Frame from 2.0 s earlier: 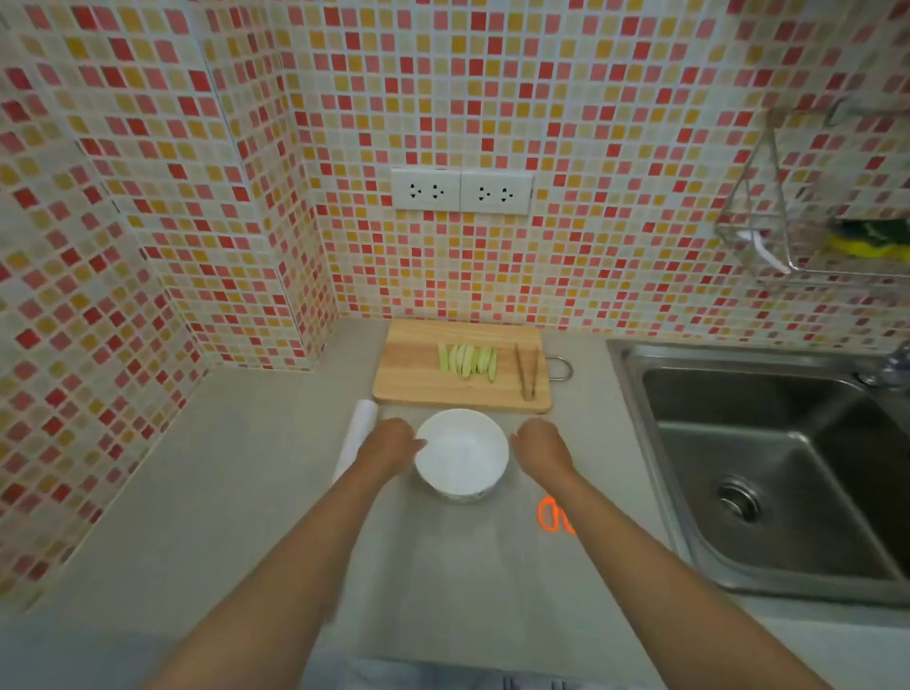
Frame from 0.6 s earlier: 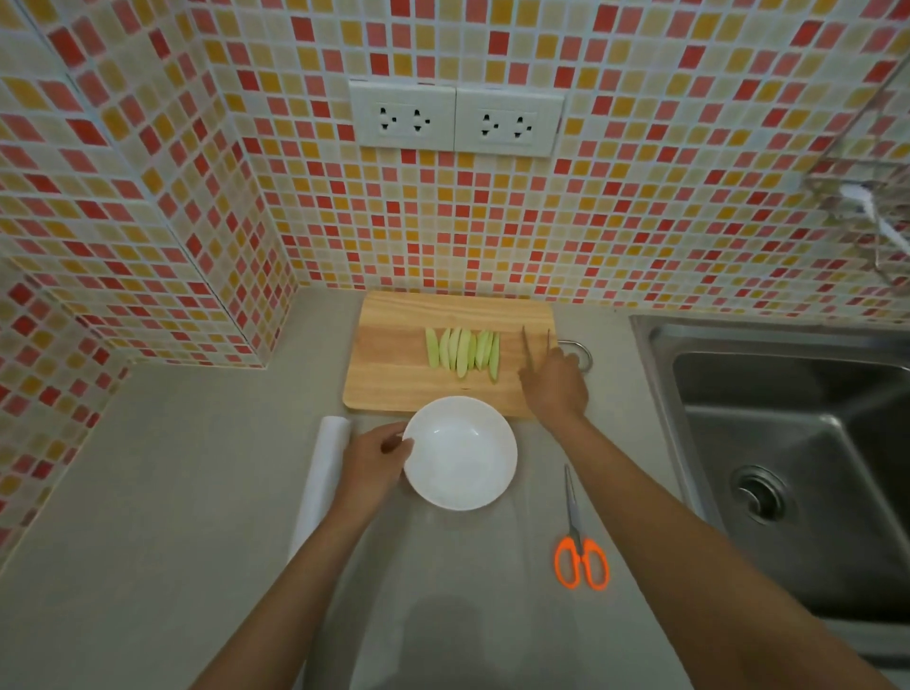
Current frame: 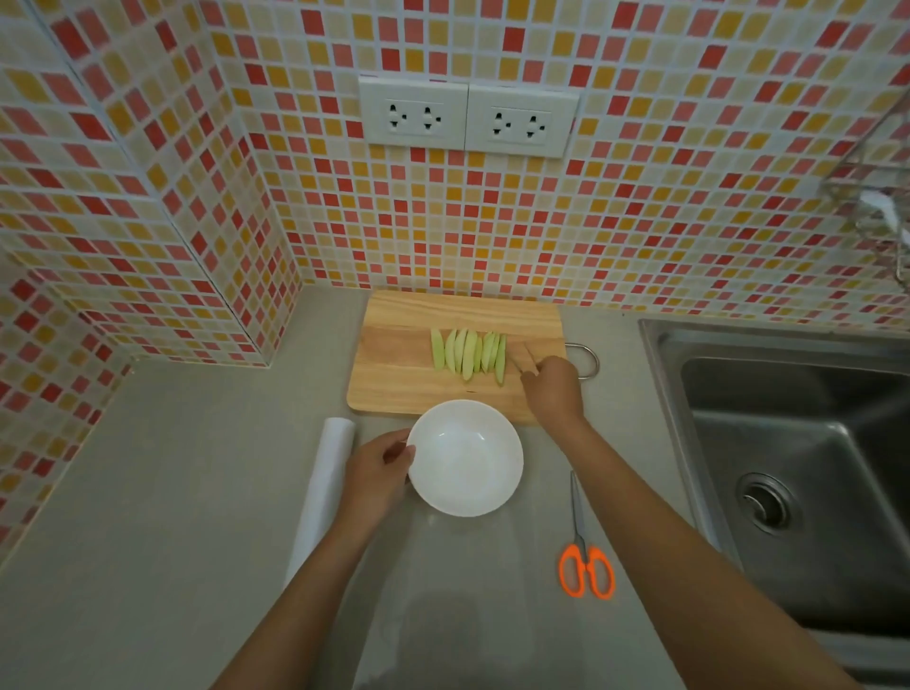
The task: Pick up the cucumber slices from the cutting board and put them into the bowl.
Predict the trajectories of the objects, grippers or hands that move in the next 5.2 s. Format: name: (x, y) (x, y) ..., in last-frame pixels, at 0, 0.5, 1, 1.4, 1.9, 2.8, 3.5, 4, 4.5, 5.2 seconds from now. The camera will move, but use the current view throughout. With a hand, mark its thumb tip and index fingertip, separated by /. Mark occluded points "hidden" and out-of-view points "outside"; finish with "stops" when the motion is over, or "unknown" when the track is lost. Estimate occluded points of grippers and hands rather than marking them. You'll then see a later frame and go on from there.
small metal tongs: (529, 364) (515, 374) (512, 366) (488, 418) (488, 448) (504, 353) (488, 464) (493, 358) (499, 362) (495, 477)
cucumber slice: (500, 360) (500, 360) (508, 351) (472, 397) (476, 466) stops
cucumber slice: (493, 351) (493, 351) (493, 351) (493, 351) (493, 351) (497, 341) (464, 455) stops
cucumber slice: (488, 353) (488, 353) (488, 353) (488, 353) (488, 353) (488, 353) (488, 353) (488, 353) (496, 346) (477, 451)
right hand: (531, 375)/(538, 387) (523, 382)/(516, 388) (526, 384)/(517, 387) (505, 427)/(498, 454) (494, 453)/(497, 484) (516, 368)/(506, 379) (495, 466)/(501, 483) (503, 370)/(499, 376) (512, 376)/(507, 389) (501, 481)/(505, 497)

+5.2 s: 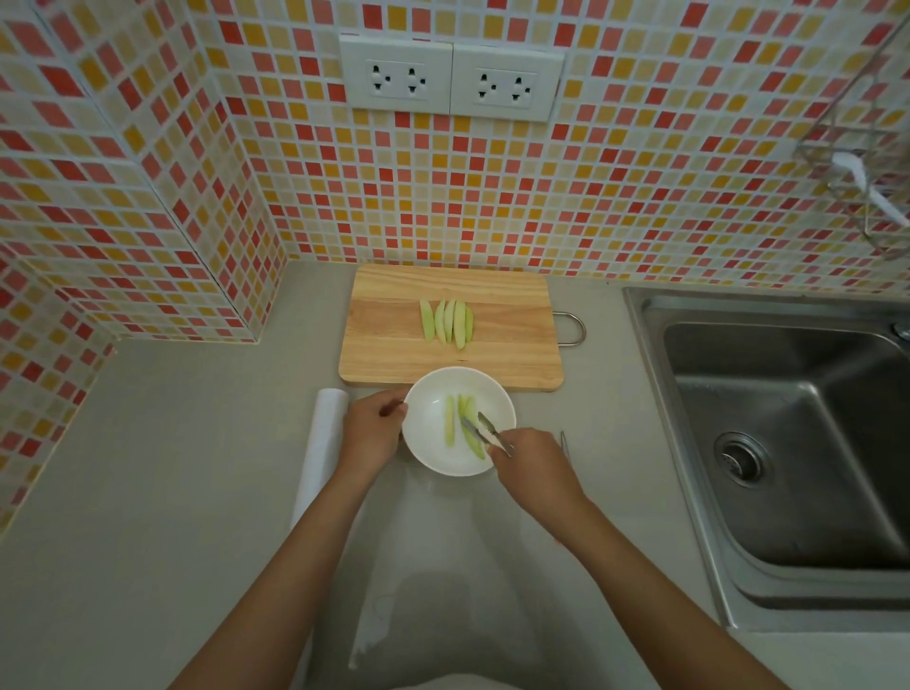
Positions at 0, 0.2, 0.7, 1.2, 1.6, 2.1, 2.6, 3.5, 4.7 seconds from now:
small metal tongs: (491, 434) (492, 379) (480, 329) (482, 408) (486, 338) (476, 326) (482, 393) (451, 322) (432, 326)
cucumber slice: (469, 324) (469, 324) (473, 321) (465, 392) (431, 456) stops
cucumber slice: (459, 324) (459, 324) (459, 324) (459, 324) (459, 324) (472, 318) (446, 451) stops
right hand: (495, 441)/(499, 457) (497, 391)/(506, 417) (493, 345)/(492, 356) (497, 421)/(495, 443) (488, 347)/(491, 373) (486, 340)/(487, 358) (486, 405)/(493, 431) (465, 337)/(456, 344) (441, 336)/(444, 344)

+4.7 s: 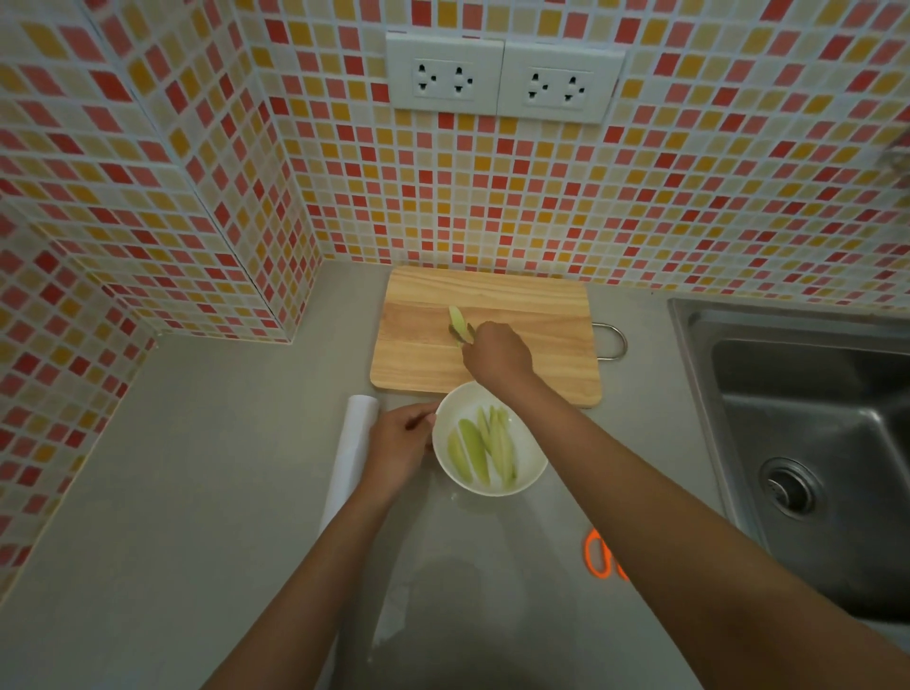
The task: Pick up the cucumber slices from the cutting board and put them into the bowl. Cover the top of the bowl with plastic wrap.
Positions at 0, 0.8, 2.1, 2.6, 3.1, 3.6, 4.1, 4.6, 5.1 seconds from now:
white bowl: (491, 438) (491, 438) (493, 448) (490, 523) (494, 536) stops
small metal tongs: (466, 336) (513, 453) (557, 346) stops
roll of plastic wrap: (338, 499) (338, 499) (338, 499) (338, 499) (345, 508) (384, 485) (442, 483) (462, 502) (459, 512)
left hand: (433, 416)/(448, 407) (435, 419)/(446, 410) (434, 427)/(447, 414) (426, 488)/(442, 469) (346, 484)/(317, 460) (368, 469)/(380, 480) (430, 458)/(445, 481) (471, 495)/(478, 478) (468, 509)/(470, 489)
right hand: (475, 346)/(477, 354) (516, 464)/(523, 473) (554, 431)/(554, 465) (560, 499)/(560, 533) (565, 483)/(556, 476) (484, 477)/(481, 476) (469, 491)/(480, 555) (513, 451)/(514, 496) (504, 439)/(498, 447)

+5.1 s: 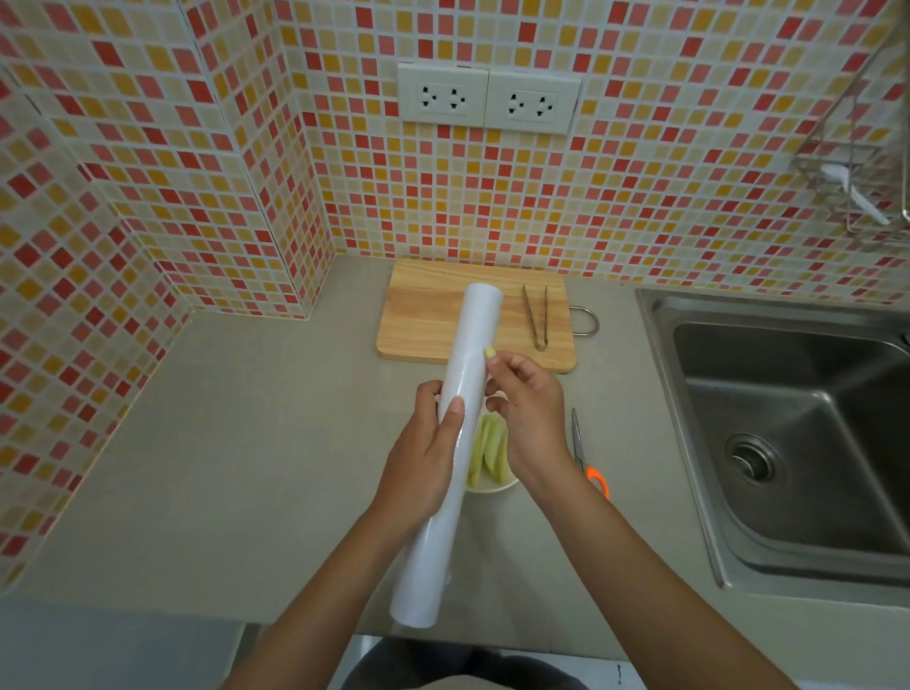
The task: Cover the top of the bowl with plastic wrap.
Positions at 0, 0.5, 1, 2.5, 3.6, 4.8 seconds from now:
roll of plastic wrap: (452, 450) (440, 454) (438, 451) (435, 401) (415, 361) (455, 423)
left hand: (459, 397)/(460, 394) (442, 404)/(443, 401) (431, 394)/(438, 402) (421, 340)/(431, 371) (390, 304)/(401, 338) (460, 372)/(460, 382)
right hand: (487, 356)/(482, 362) (490, 367)/(484, 371) (476, 353)/(471, 375) (466, 376)/(461, 405) (454, 429)/(461, 462) (487, 348)/(488, 371)

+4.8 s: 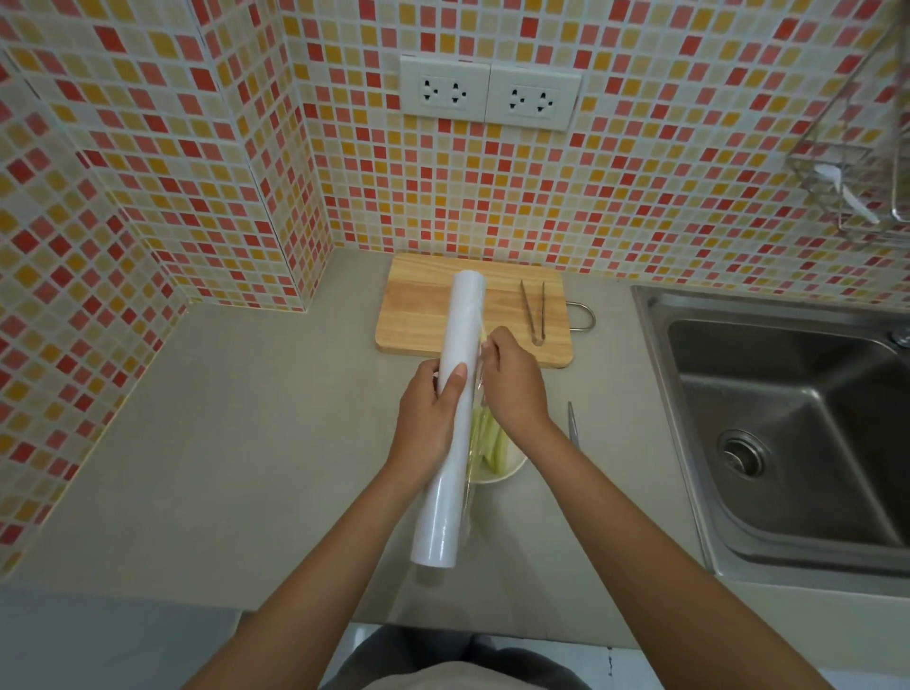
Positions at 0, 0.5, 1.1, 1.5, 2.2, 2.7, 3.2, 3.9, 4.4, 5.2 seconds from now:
roll of plastic wrap: (454, 415) (457, 429) (449, 440) (451, 438) (448, 440) (445, 446) (453, 429) (470, 424) (460, 427) (469, 423)
left hand: (461, 363)/(460, 374) (465, 377)/(465, 384) (455, 386)/(457, 402) (447, 382)/(456, 413) (449, 385)/(452, 420) (445, 390)/(447, 425) (445, 370)/(463, 386) (479, 367)/(477, 405) (471, 376)/(475, 398) (487, 379)/(481, 376)
right hand: (487, 339)/(488, 362) (501, 329)/(499, 346) (514, 310)/(509, 325) (487, 333)/(487, 354) (501, 329)/(491, 342) (498, 329)/(494, 341) (486, 355)/(479, 377) (504, 383)/(496, 417) (515, 388)/(509, 415) (519, 348)/(500, 385)

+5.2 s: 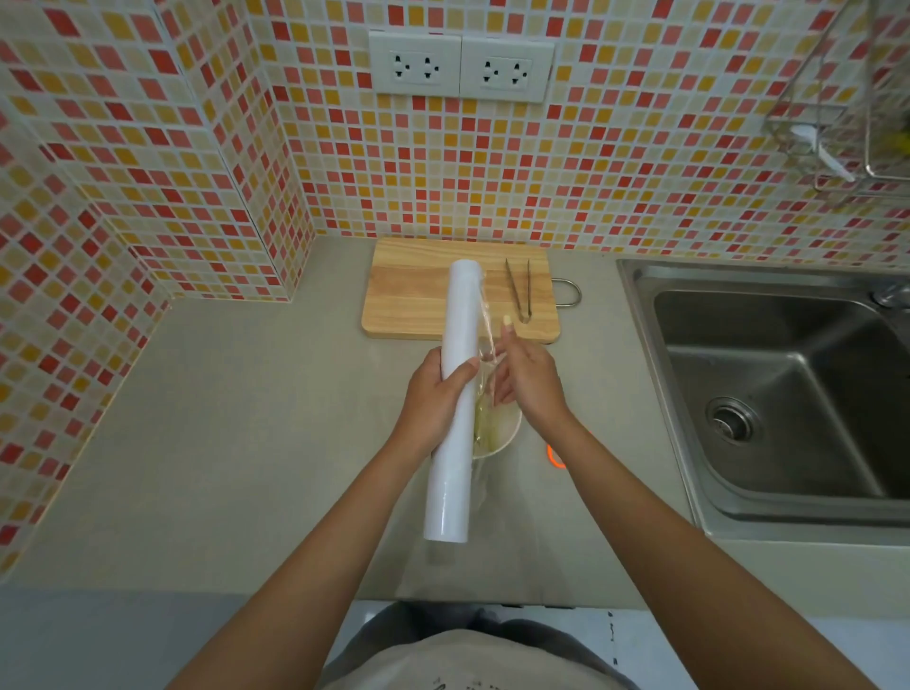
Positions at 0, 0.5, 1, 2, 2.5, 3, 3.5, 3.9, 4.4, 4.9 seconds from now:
roll of plastic wrap: (456, 400) (466, 412) (457, 414) (442, 400) (437, 405) (429, 399) (414, 404) (411, 401) (403, 404) (395, 412)
left hand: (472, 356)/(467, 353) (486, 371)/(483, 371) (478, 373)/(475, 377) (434, 344)/(447, 372) (443, 356)/(450, 350) (433, 357)/(437, 352) (424, 361)/(427, 368) (438, 369)/(415, 355) (421, 360)/(417, 370) (396, 365)/(401, 373)
right hand: (503, 323)/(486, 361) (517, 287)/(512, 298) (548, 297)/(534, 301) (514, 355)/(500, 378) (519, 358)/(507, 379) (537, 362)/(525, 383) (537, 368)/(526, 387) (541, 368)/(529, 387) (548, 373)/(540, 393) (548, 374)/(541, 393)

